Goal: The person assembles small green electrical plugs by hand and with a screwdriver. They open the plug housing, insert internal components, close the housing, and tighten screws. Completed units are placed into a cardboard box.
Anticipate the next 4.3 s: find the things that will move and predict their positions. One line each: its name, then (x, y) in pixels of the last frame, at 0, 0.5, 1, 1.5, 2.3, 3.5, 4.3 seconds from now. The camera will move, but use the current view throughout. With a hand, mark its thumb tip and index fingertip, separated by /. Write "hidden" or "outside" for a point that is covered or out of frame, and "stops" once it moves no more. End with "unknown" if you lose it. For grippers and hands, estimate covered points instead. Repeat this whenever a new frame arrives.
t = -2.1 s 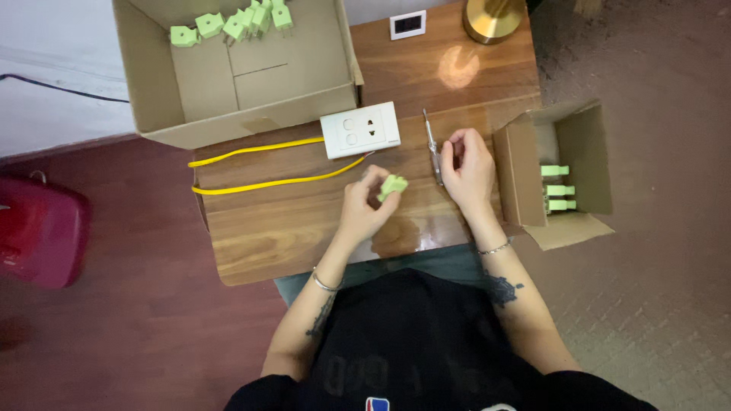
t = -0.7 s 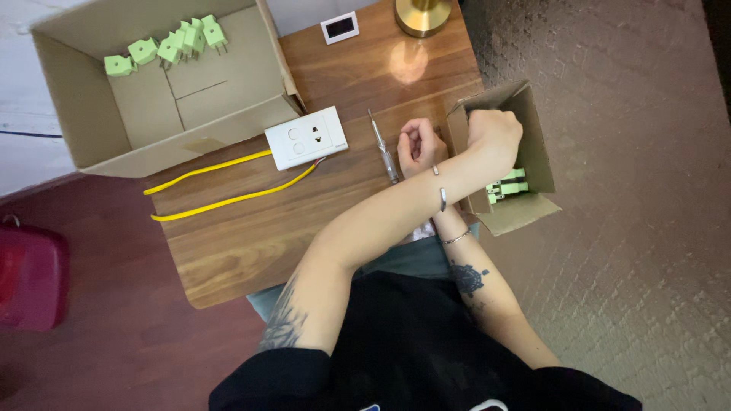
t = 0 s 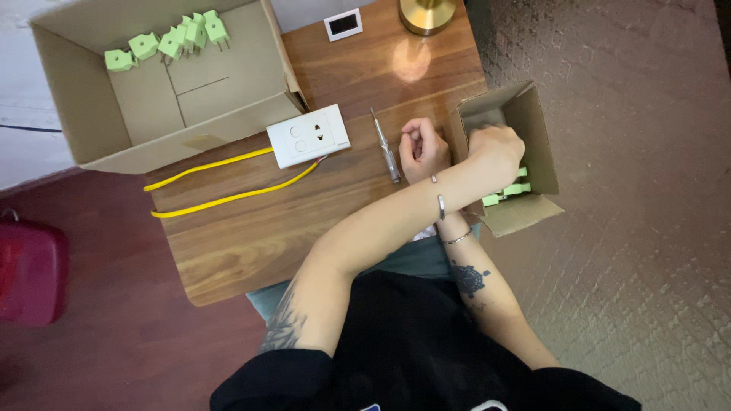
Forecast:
green electrical plug: (216, 30) (216, 30) (216, 30) (216, 30) hidden (242, 31) (313, 155)
left hand: (501, 161)/(500, 158) (501, 155)/(502, 159) (500, 151)/(503, 159) (504, 146)/(513, 151) (212, 10)/(215, 6) (234, 40)/(228, 19) (319, 172)/(318, 143)

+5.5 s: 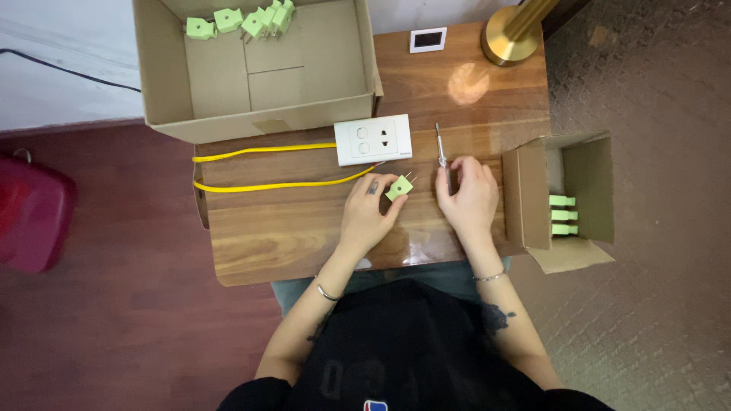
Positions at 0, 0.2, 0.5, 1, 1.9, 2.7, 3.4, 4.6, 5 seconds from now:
clear-handled screwdriver: (443, 161) (444, 160) (452, 160) (427, 179) (421, 178) (414, 176) (410, 182) (408, 186) (403, 181)
right hand: (442, 171)/(454, 170) (441, 173)/(454, 173) (449, 174)/(463, 172) (420, 181)/(428, 173) (412, 173)/(420, 172) (400, 174)/(410, 170) (404, 183)/(393, 181) (392, 198)/(400, 178) (406, 182)/(389, 174)

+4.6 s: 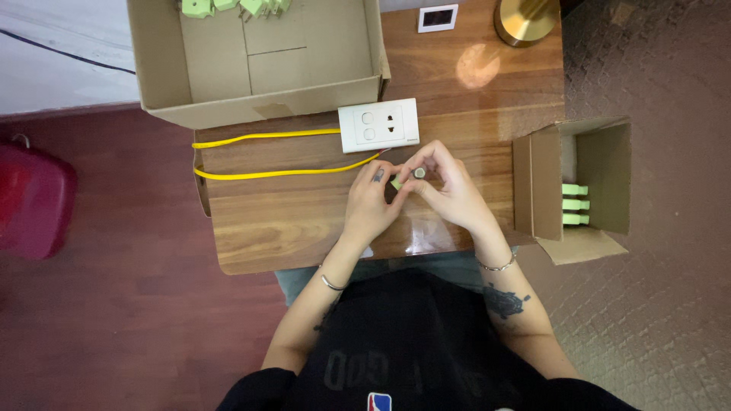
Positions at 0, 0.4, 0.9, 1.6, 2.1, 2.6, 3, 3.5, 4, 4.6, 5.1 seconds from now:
right hand: (400, 186)/(408, 165) (415, 169)/(397, 161) (400, 186)/(403, 173) (396, 182)/(402, 167) (399, 185)/(406, 158) (405, 177)/(396, 170) (395, 186)/(404, 156) (414, 170)/(394, 164) (398, 191)/(409, 172) (407, 187)/(397, 159) (406, 176)/(399, 169)

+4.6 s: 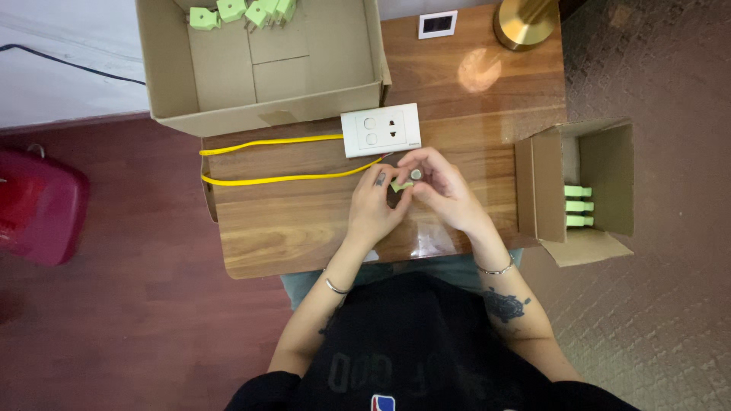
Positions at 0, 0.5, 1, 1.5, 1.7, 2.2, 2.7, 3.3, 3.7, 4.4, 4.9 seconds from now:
clear-handled screwdriver: (412, 176) (411, 175) (415, 175) (417, 172) (426, 175) (475, 140) (467, 134) stops
left hand: (410, 192)/(399, 181) (407, 192)/(398, 180) (407, 193)/(401, 180) (408, 190)/(403, 175) (408, 190)/(403, 174) (409, 190)/(404, 174) (409, 189)/(404, 174) (409, 189)/(405, 173) (407, 192)/(406, 167) (406, 205)/(408, 182) (403, 207)/(401, 186)
right hand: (409, 190)/(399, 163) (408, 179)/(401, 172) (397, 189)/(404, 167) (408, 177)/(406, 165) (415, 179)/(415, 166) (475, 149)/(486, 150) (467, 155)/(468, 150) (436, 176)/(430, 171) (435, 174)/(430, 168) (434, 177)/(428, 171) (409, 203)/(412, 182)

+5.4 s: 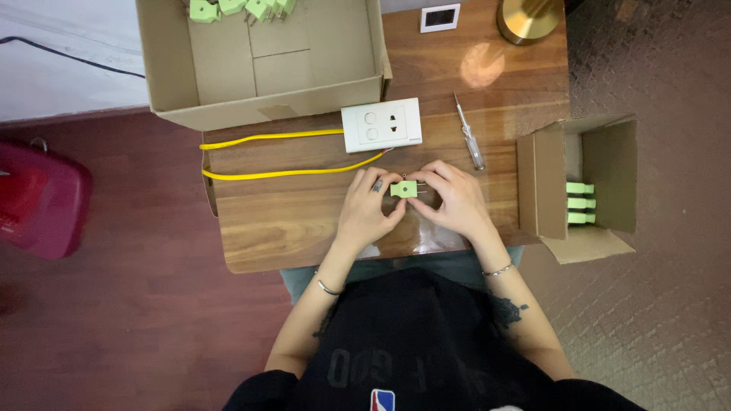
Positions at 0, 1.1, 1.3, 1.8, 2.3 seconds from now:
right hand: (410, 201)/(411, 181) (424, 178)/(426, 157) (425, 174)/(422, 156) (427, 175)/(415, 164) (426, 174)/(414, 169)

